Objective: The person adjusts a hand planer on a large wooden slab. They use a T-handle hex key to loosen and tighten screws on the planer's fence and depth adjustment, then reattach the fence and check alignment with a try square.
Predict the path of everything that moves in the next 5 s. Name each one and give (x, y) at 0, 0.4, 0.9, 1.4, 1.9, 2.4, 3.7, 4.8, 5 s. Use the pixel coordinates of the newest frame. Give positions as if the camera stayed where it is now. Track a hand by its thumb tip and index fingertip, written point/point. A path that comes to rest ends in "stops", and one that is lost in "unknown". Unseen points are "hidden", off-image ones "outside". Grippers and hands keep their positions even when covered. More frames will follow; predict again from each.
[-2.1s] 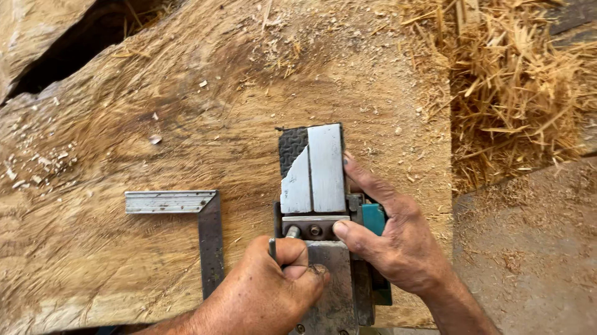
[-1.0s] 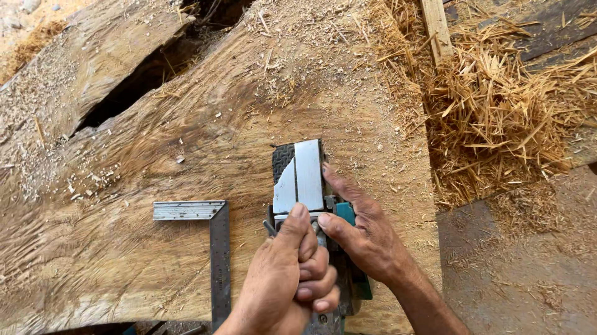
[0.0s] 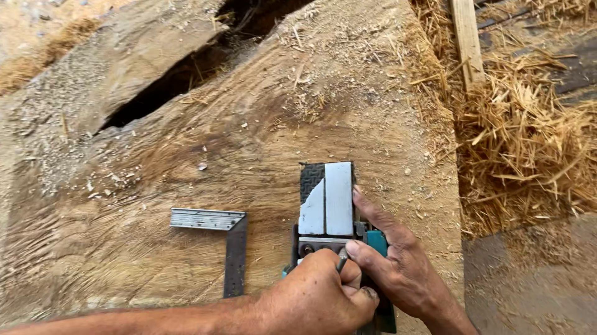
metal T-handle hex key: (341, 262) (331, 259) (286, 275) (285, 271) (268, 276) (281, 269) (283, 266) (295, 272) (298, 272)
left hand: (367, 301)/(332, 307) (358, 253)/(341, 295) (277, 226)/(297, 274) (269, 226)/(294, 265) (298, 235)/(302, 263) (258, 226)/(285, 272) (311, 231)/(305, 285) (322, 230)/(331, 281) (342, 240)/(343, 282)
right hand: (356, 246)/(356, 195) (352, 239)/(356, 194) (348, 242)/(354, 194) (343, 244)/(346, 195) stops

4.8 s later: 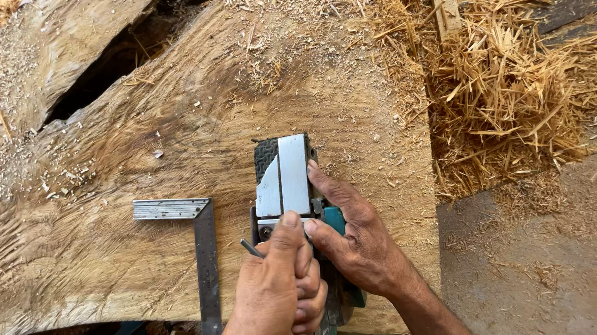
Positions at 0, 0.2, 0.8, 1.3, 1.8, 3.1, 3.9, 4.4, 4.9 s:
teal electric hand planer: (298, 242) (299, 242) (298, 244) (299, 243) (298, 243) (297, 240) (322, 227) stops
metal T-handle hex key: (264, 255) (266, 255) (251, 258) (239, 254) (248, 249) (251, 250) (243, 260) (231, 296) (222, 287)
metal try square: (202, 230) (202, 230) (202, 230) (202, 230) (202, 230) (202, 230) (202, 230) (247, 212) (240, 204)
left hand: (290, 209)/(301, 260) (310, 218)/(313, 260) (241, 212)/(260, 263) (253, 211)/(259, 267) (282, 227)/(271, 282) (282, 209)/(282, 262) (273, 263)/(266, 268) (265, 268)/(247, 256) (262, 256)/(241, 241)
right hand: (307, 223)/(309, 170) (310, 224)/(312, 171) (316, 222)/(316, 171) (317, 224)/(317, 171) (316, 226)/(318, 173) (314, 224)/(316, 168) (407, 189)/(402, 161) (429, 233)/(425, 225) (409, 275)/(414, 259)

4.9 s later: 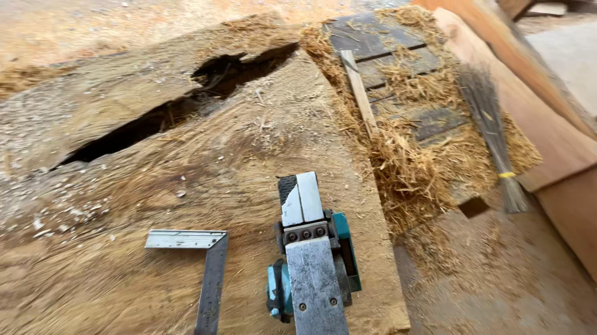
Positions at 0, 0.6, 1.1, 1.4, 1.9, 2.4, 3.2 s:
teal electric hand planer: (311, 253) (316, 252) (327, 243) (326, 242) (299, 262) (300, 270) (312, 283)
metal try square: (214, 261) (210, 269) (211, 267) (217, 266) (164, 273) (171, 255) (186, 244)
left hand: (227, 323)/(203, 310) outside outside outside outside (198, 328)/(173, 334) outside
right hand: (372, 312)/(371, 303) (353, 291)/(356, 276) (384, 243)/(374, 253) (385, 244)/(377, 249) (358, 301)/(364, 265) (359, 323)/(366, 284) (345, 294)/(350, 273)

